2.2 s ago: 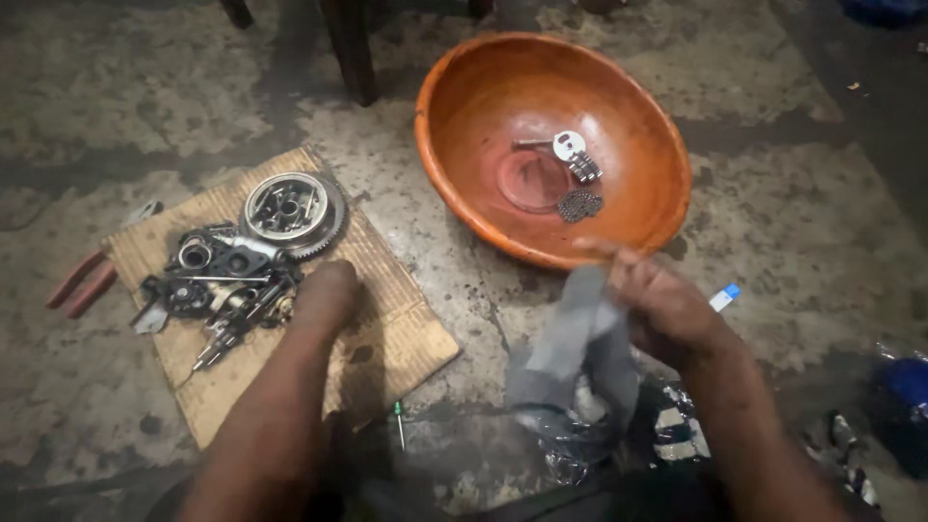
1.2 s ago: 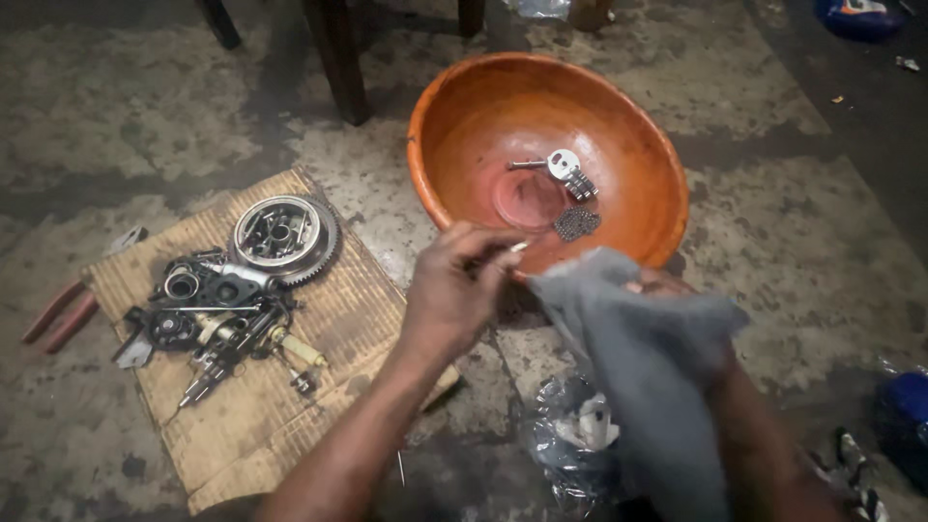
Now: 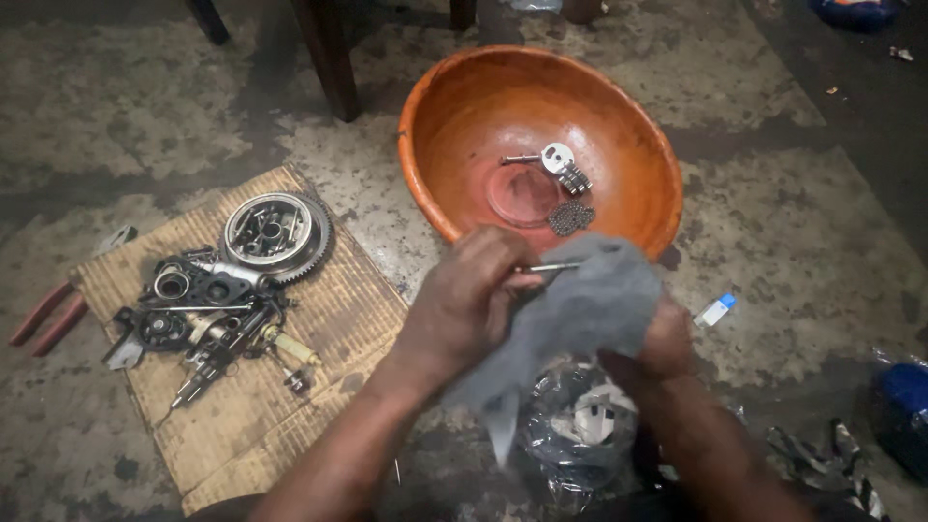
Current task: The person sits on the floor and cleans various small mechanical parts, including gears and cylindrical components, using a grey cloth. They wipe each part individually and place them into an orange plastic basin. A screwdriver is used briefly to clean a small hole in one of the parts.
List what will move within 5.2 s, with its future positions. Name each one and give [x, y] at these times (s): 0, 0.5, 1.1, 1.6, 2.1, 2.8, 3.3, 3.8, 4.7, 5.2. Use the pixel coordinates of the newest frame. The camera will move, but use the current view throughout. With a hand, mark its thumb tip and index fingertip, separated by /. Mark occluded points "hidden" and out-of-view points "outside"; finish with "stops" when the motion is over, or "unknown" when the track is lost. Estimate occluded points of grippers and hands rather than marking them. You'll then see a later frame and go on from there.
grey cloth: [573, 316] [548, 348] [554, 299] [544, 310] [515, 322] [549, 360] [588, 307] [611, 289] [619, 285] [573, 342]
thin metal pin: [548, 267] [573, 277] hidden hidden [579, 234] hidden hidden hidden hidden hidden
cream plastic dipstick plug: [293, 349] [293, 349] [293, 349] [293, 349] [293, 349] hidden hidden [495, 254] [518, 256] hidden
left hand: [543, 286]/[527, 268] [550, 313]/[551, 290] [545, 292]/[541, 285] [545, 304]/[544, 293] [514, 282]/[509, 284] [395, 208]/[388, 201] [309, 348]/[297, 343] [452, 256]/[459, 233] [493, 261]/[496, 242] [543, 300]/[559, 274]
right hand: [607, 282]/[564, 264] [586, 286]/[571, 279] [578, 273]/[569, 310] [545, 292]/[538, 315] [583, 239]/[582, 238] [581, 363]/[543, 355] [677, 284]/[593, 257] [557, 300]/[550, 282] [654, 231]/[634, 219] [589, 255]/[569, 266]

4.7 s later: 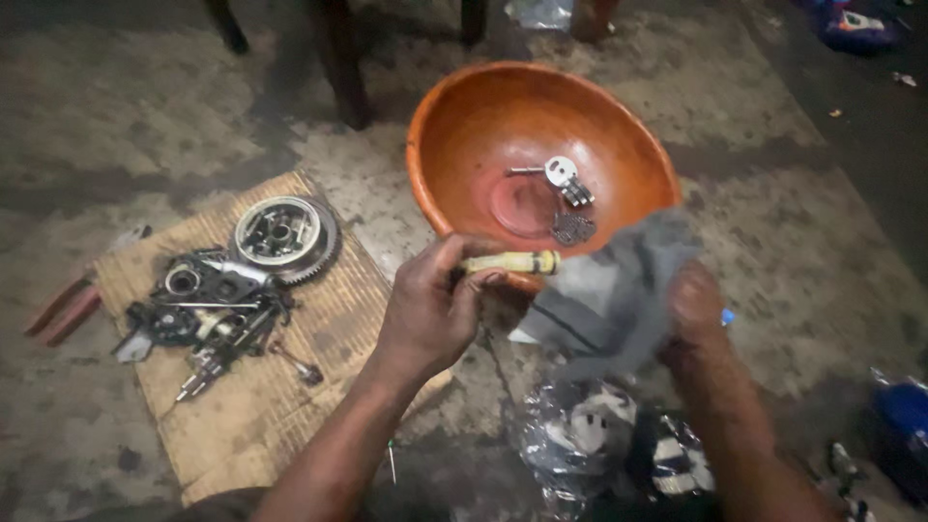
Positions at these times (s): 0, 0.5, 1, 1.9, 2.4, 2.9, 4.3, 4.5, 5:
grey cloth: [612, 297] [564, 350] [558, 371] [529, 285] [640, 274] [564, 337] [576, 326] [575, 339] [556, 305]
cream plastic dipstick plug: [510, 262] hidden hidden hidden [534, 255] hidden [555, 165] stops
left hand: [488, 268]/[492, 249] [536, 308]/[552, 283] [541, 317]/[551, 303] [512, 273]/[516, 283] [510, 252]/[513, 246] [556, 309]/[556, 301] [540, 301]/[536, 291] [539, 349]/[538, 327] [514, 288]/[513, 281]
right hand: [647, 246]/[628, 234] [584, 267]/[565, 277] [572, 273]/[548, 285] [555, 301]/[549, 288] [680, 256]/[656, 234] [579, 263]/[557, 286] [605, 305]/[589, 249] [592, 302]/[577, 279] [632, 301]/[607, 261]

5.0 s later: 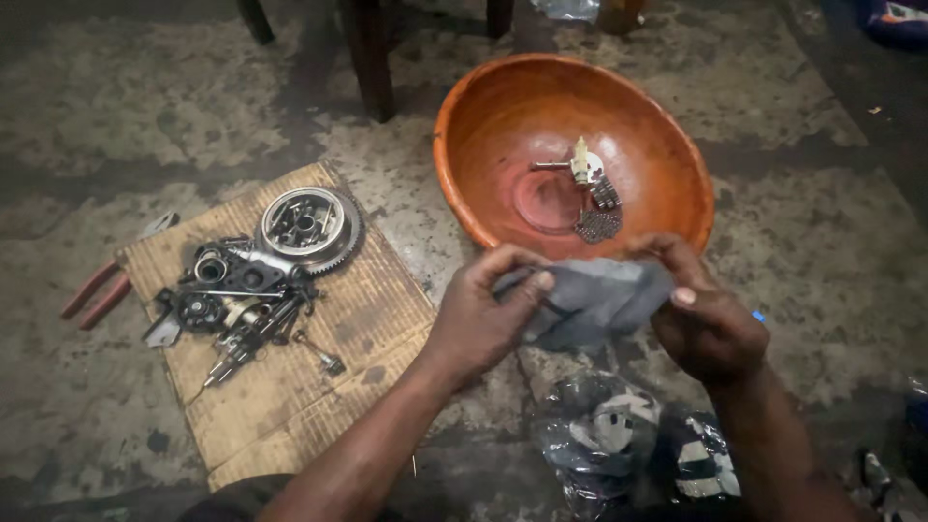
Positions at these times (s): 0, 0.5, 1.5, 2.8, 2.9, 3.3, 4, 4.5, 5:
grey cloth: [592, 300] [575, 361] [611, 284] [590, 323] [598, 299] [628, 417] [596, 329] [601, 326] [605, 330]
metal shaft with lever end: [320, 355] [386, 340] [538, 305] [553, 254] [558, 258] [590, 313] hidden hidden hidden
left hand: [551, 281]/[549, 275] [461, 253]/[455, 238] [531, 305]/[545, 301] [535, 256]/[552, 249] [546, 264]/[560, 254] [597, 333]/[607, 324] [584, 297]/[569, 314] [595, 298]/[573, 323] [604, 309]/[593, 318]
right hand: [672, 300]/[646, 257] [620, 351]/[594, 335] [594, 328]/[579, 316] [623, 290]/[618, 256] [628, 286]/[622, 261] [606, 317]/[587, 316] [626, 306]/[593, 279] [633, 274]/[629, 267] [613, 274]/[596, 269]

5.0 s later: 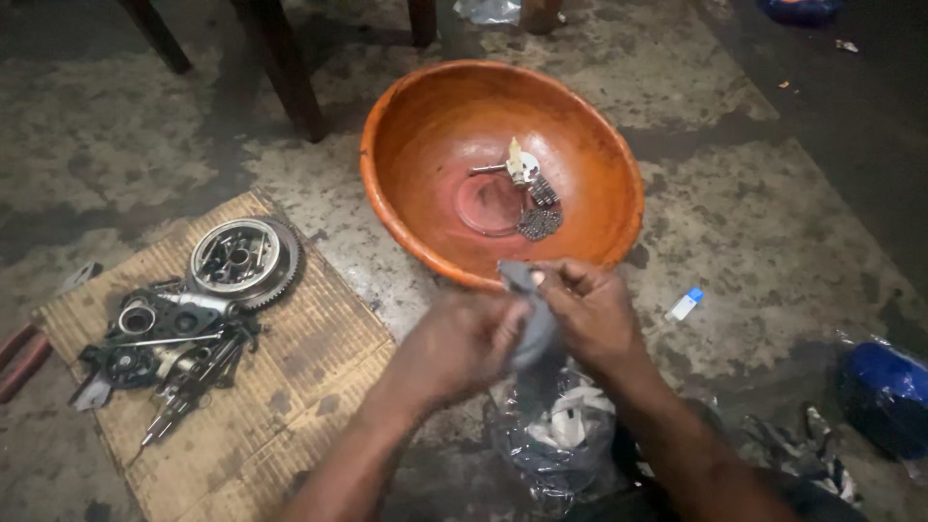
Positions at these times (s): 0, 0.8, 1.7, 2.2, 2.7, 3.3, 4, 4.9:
grey cloth: [534, 331] [543, 348] [558, 327] [523, 289] [526, 312] [572, 294] [546, 304] [571, 320]
metal shaft with lever end: hidden [511, 306] [496, 281] [503, 277] [511, 273] [513, 223] hidden hidden
left hand: [524, 312]/[519, 321] [509, 275]/[516, 317] [478, 256]/[474, 255] [504, 258]/[513, 265] [493, 268]/[496, 279] [525, 277]/[524, 248] [516, 254]/[520, 247] [238, 315]/[184, 288]
right hand: [537, 274]/[522, 270] [550, 313]/[551, 293] [562, 265]/[543, 272] [543, 292]/[527, 251] [550, 278]/[520, 259] [622, 274]/[602, 272] [585, 286]/[564, 260] [598, 287]/[569, 274]

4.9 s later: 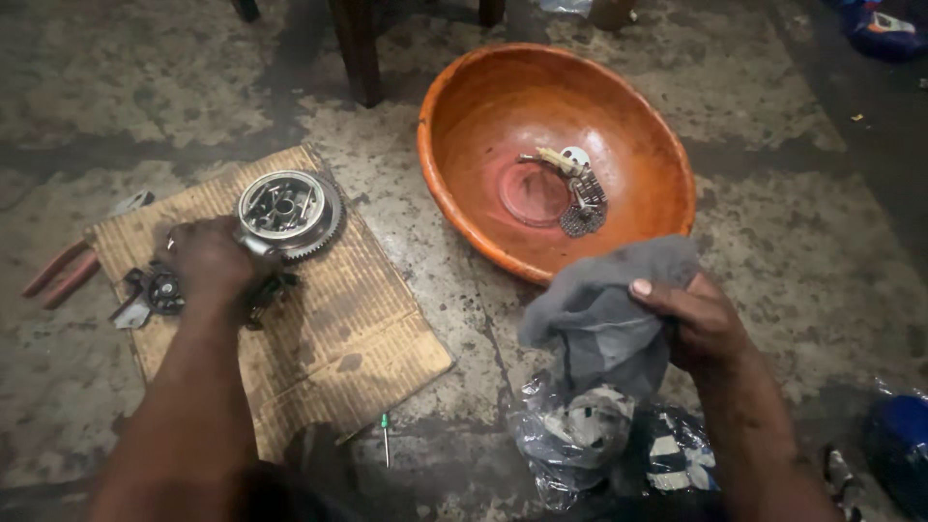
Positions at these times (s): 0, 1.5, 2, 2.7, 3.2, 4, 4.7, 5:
grey cloth: [609, 316] [589, 373] [600, 359] [573, 299] [542, 335] [458, 295] [439, 286] [454, 293]
silver metal cylinder: [255, 245] [559, 295] [558, 279] [541, 252] [588, 232] [510, 261] [426, 185] [444, 199]
small green-handled screwdriver: [386, 438] [386, 438] [386, 438] [386, 438] [386, 438] [386, 438] [459, 383] [502, 351]
left hand: [280, 262]/[234, 228] [550, 271]/[540, 270] [543, 247]/[542, 244] [487, 220]/[508, 240] [579, 302]/[572, 251] [470, 207]/[457, 246] [446, 196]/[462, 195] [470, 214]/[480, 195]
right hand: [643, 288]/[613, 271] [564, 298]/[559, 270] [595, 276]/[582, 267] [593, 261]/[568, 259] [601, 270]/[592, 247] [550, 277]/[558, 258] [403, 453]/[387, 429] [415, 437]/[415, 433]

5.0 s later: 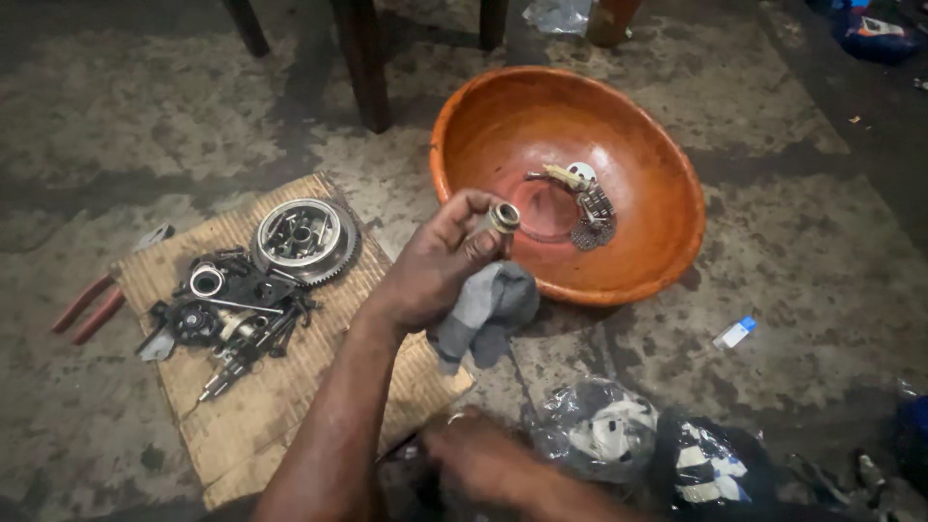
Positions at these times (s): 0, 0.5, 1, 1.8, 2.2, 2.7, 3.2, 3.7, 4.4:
grey cloth: [484, 312] [569, 352] [577, 357] [581, 363] [603, 364] [619, 358] hidden hidden hidden
silver metal cylinder: [494, 225] [574, 257] [582, 261] [597, 265] [602, 271] [619, 277] [609, 280] [605, 277] [632, 281]
small green-handled screwdriver: [541, 364] [644, 289] [657, 288] [678, 294] [677, 291] [683, 283] [695, 281] [707, 280] [684, 293]
left hand: [498, 234]/[505, 215] [590, 275]/[599, 248] [607, 271]/[613, 255] [611, 276]/[624, 249] [630, 282]/[619, 261] [627, 287]/[630, 244] [614, 296]/[615, 253] [621, 287]/[619, 256] [626, 305]/[627, 249]
right hand: [443, 457]/[442, 453] [620, 292]/[611, 265] [628, 295]/[620, 268] [637, 297]/[631, 273] [641, 292]/[635, 273] [642, 285]/[648, 256] [704, 259]/[686, 262] [655, 286]/[660, 255] [648, 292]/[662, 287]

